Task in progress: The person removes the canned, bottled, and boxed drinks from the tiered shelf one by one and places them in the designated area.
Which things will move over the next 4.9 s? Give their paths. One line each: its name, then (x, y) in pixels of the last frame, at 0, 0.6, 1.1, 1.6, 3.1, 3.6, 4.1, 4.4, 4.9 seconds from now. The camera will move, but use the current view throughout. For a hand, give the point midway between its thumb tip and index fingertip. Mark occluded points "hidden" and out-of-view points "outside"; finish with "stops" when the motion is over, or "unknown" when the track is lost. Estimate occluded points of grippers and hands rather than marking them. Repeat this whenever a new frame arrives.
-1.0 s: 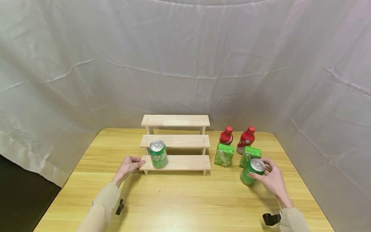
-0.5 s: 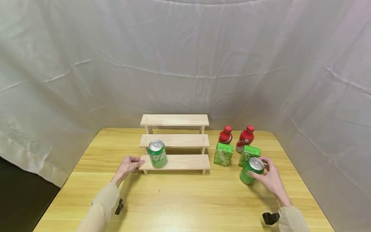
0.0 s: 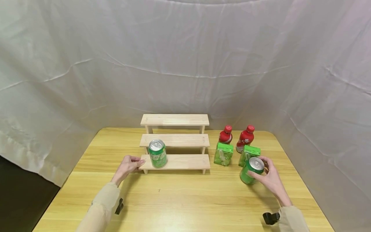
green soda can: (158, 153) (158, 153) (158, 153) (157, 153) (182, 153) (209, 156) (226, 160) (225, 165) (224, 167)
right hand: (254, 164) (229, 150) (180, 150) (158, 148) (182, 147) (211, 150) (227, 156) (227, 160) (226, 162)

